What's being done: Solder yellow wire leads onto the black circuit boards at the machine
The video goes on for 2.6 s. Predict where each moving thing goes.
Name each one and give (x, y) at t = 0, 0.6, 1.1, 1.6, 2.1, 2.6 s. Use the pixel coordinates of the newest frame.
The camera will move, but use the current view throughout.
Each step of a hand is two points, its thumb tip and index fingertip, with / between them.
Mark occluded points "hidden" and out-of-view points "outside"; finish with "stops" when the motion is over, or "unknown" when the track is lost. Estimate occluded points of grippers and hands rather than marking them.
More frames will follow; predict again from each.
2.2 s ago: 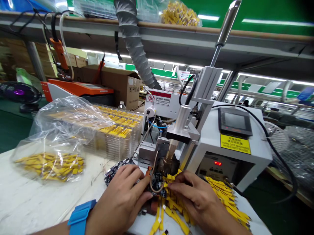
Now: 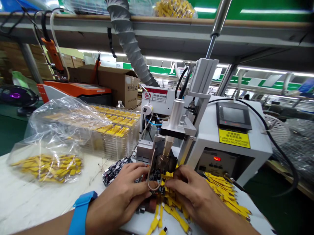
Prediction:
left hand: (148, 189)/(164, 185) (147, 189)/(163, 188) (146, 191)/(156, 177) (146, 191)/(157, 178) (147, 193)/(157, 176) (147, 193)/(156, 174)

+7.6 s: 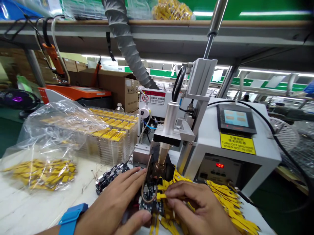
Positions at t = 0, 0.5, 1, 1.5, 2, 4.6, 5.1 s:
black circuit board: (152, 199) (148, 206) (150, 197) (151, 195) (151, 193) hidden hidden
yellow wire lead: (163, 196) (161, 208) (163, 195) (164, 195) (162, 195) hidden hidden
left hand: (143, 212)/(151, 175) (145, 228)/(149, 183) (143, 204)/(156, 180) (143, 202)/(157, 181) (144, 200)/(155, 180) (258, 135)/(254, 120) outside
right hand: (174, 200)/(165, 202) (172, 209)/(165, 216) (171, 198)/(158, 197) (171, 199)/(160, 199) (172, 198)/(162, 200) unknown

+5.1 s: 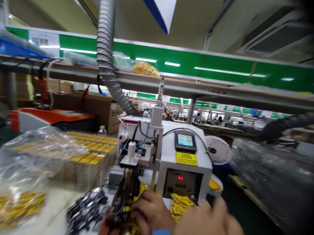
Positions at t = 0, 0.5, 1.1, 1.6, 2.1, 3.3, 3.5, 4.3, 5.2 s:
black circuit board: hidden (121, 210) (122, 209) (116, 227) hidden hidden hidden hidden hidden
black circuit board: hidden hidden hidden hidden (82, 215) (122, 211) (122, 209) (121, 210) (117, 210)
yellow wire lead: hidden (129, 210) (129, 209) (125, 227) hidden hidden hidden hidden hidden

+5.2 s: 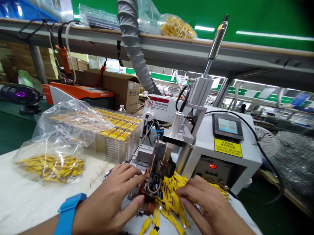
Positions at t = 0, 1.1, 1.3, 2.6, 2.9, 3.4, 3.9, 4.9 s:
left hand: (139, 195)/(149, 185) (149, 196)/(154, 178) (152, 192)/(157, 182) (151, 192)/(162, 187) (151, 193)/(163, 186) (152, 193)/(162, 188) (152, 193)/(161, 187) (151, 194)/(157, 179)
right hand: (187, 197)/(179, 200) (175, 190)/(164, 191) (174, 191)/(162, 192) (174, 192)/(162, 188) stops

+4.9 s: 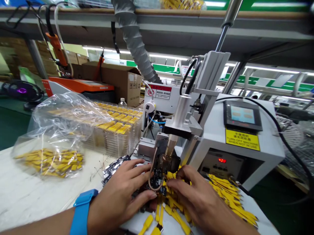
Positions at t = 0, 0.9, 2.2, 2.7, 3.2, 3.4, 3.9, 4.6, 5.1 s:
black circuit board: (158, 184) (158, 187) (154, 193) (153, 193) (154, 194) (154, 193) stops
yellow wire lead: (170, 185) (170, 184) (172, 197) stops
left hand: (152, 191)/(158, 175) (151, 195)/(157, 175) (150, 207)/(154, 188) (148, 208)/(155, 183) (148, 205)/(155, 185) (148, 202)/(155, 184) (147, 202)/(160, 183) (147, 200)/(165, 184) (150, 201)/(165, 185)
right hand: (180, 188)/(167, 185) (179, 189)/(168, 187) (194, 183)/(196, 191) (204, 195)/(195, 189) (180, 183)/(175, 187) (176, 186)/(165, 188) (180, 188)/(165, 185) (179, 185)/(166, 188) (177, 184)/(167, 188)

